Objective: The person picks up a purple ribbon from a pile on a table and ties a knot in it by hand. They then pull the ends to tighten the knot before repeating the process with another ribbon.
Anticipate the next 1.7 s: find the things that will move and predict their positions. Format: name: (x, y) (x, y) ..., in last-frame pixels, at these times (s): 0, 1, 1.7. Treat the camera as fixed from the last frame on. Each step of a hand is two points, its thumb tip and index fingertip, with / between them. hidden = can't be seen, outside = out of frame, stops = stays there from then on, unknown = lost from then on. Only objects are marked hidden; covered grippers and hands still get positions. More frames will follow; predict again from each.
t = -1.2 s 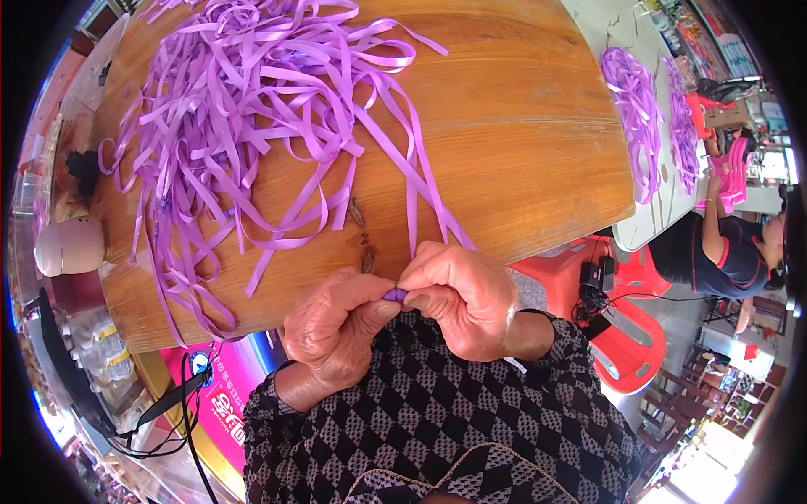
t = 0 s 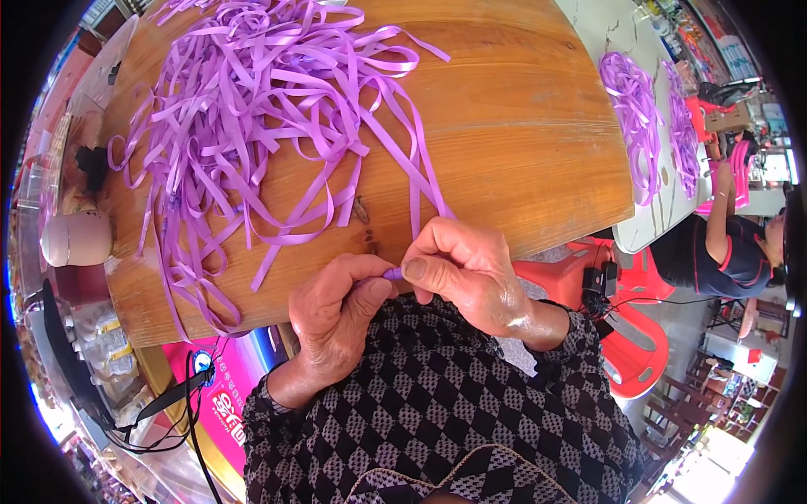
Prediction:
right hand: (403, 264)/(410, 270) (398, 284)/(407, 287) (410, 278)/(415, 261)

